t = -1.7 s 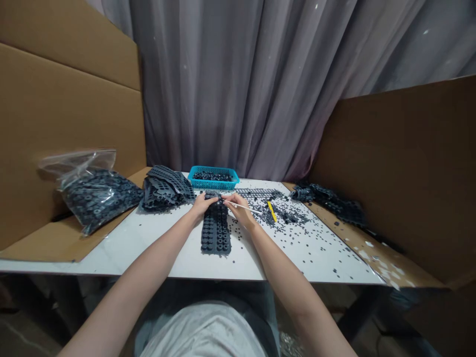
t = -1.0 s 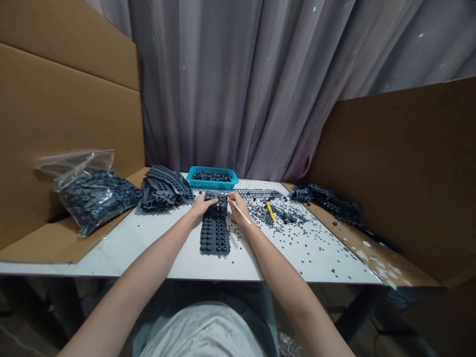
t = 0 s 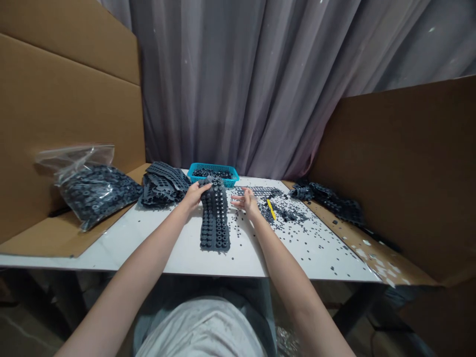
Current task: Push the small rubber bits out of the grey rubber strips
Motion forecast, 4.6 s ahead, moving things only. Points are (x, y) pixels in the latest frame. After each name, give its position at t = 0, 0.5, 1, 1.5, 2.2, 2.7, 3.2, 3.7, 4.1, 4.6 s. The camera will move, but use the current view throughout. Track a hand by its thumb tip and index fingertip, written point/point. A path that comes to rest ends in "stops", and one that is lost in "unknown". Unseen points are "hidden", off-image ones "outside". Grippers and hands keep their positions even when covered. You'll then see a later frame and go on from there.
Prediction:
thin white stick tool: (241, 198) (245, 197) (242, 196) (239, 224) (242, 259) (240, 263) (240, 248) (239, 249) (237, 249) (228, 211)
left hand: (211, 182)/(210, 182) (203, 178)/(201, 178) (205, 185)/(206, 186) (214, 232)/(215, 230) (214, 284)/(223, 262) (212, 280)/(222, 262) stops
right hand: (244, 187)/(241, 191) (227, 194)/(224, 205) (232, 194)/(233, 199) (223, 227)/(225, 227) (220, 254)/(219, 253) (218, 252)/(212, 241) (222, 246)/(219, 240) (220, 248)/(217, 243) (219, 238)/(218, 234) (216, 222)/(220, 225)

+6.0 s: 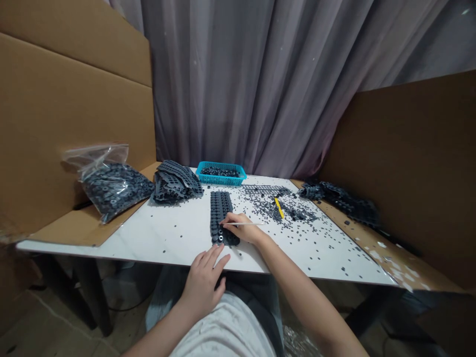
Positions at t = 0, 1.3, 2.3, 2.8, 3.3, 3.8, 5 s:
thin white stick tool: (242, 224) (243, 241) (241, 227) (242, 221) (242, 219) (240, 218) (238, 213)
right hand: (225, 225)/(224, 227) (223, 235)/(221, 236) (223, 222)/(221, 224) (222, 223)/(223, 223) (225, 215)/(224, 216) (222, 218)/(222, 217) (223, 210)/(222, 212)

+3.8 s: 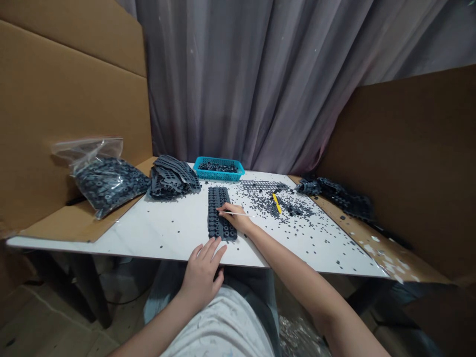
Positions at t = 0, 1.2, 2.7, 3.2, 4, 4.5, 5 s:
thin white stick tool: (237, 213) (235, 208) (231, 201) (233, 196) (231, 198) (241, 194) (231, 196)
right hand: (219, 213)/(219, 213) (220, 206)/(220, 207) (218, 202)/(219, 204) (220, 196)/(219, 198) (220, 196)/(219, 198) (226, 191)/(227, 193) (219, 197)/(218, 197)

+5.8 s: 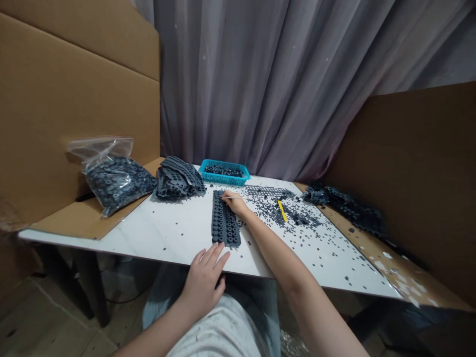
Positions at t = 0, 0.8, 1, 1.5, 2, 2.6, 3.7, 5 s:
thin white stick tool: (234, 199) (234, 197) (236, 196) (236, 196) (234, 197) (235, 191) (235, 190) (240, 190)
right hand: (223, 199)/(223, 200) (223, 197)/(224, 199) (224, 195)/(224, 197) (224, 194)/(225, 196) (222, 195)/(223, 197) (225, 189)/(225, 192) (227, 189)/(225, 191) (235, 184)/(234, 185)

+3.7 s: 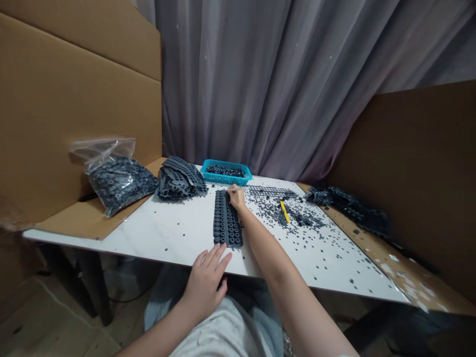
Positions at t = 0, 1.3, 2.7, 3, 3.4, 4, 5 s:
grey perforated rubber strip: (227, 218) (227, 218) (226, 244) stops
thin white stick tool: (237, 190) (242, 190) (239, 214) (238, 204) stops
left hand: (222, 275)/(233, 255) (227, 272)/(232, 252) (229, 257)/(231, 237) (231, 258)/(231, 237) unknown
right hand: (228, 190)/(227, 191) (237, 184)/(236, 185) (225, 210)/(223, 211) (226, 202)/(225, 202) stops

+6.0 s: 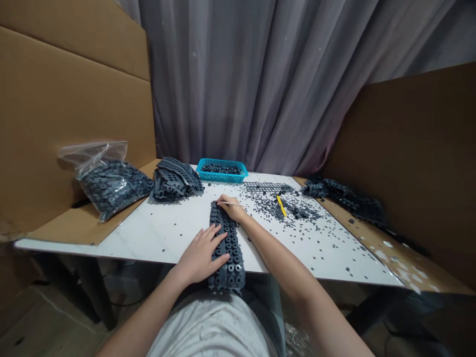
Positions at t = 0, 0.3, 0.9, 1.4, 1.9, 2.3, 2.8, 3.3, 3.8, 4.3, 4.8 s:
thin white stick tool: (233, 204) (234, 201) (232, 205) (233, 200) (233, 205) (233, 207) (239, 202) (236, 206) (234, 212) (236, 202) (245, 201)
right hand: (218, 203)/(217, 205) (223, 198)/(222, 200) (217, 205)/(217, 205) (220, 198)/(219, 201) (218, 206)/(218, 207) (218, 208)/(217, 209) (225, 198)/(224, 201) (218, 211)/(217, 211) (217, 212)/(214, 212) (228, 198)/(227, 199) (228, 198)/(231, 200)

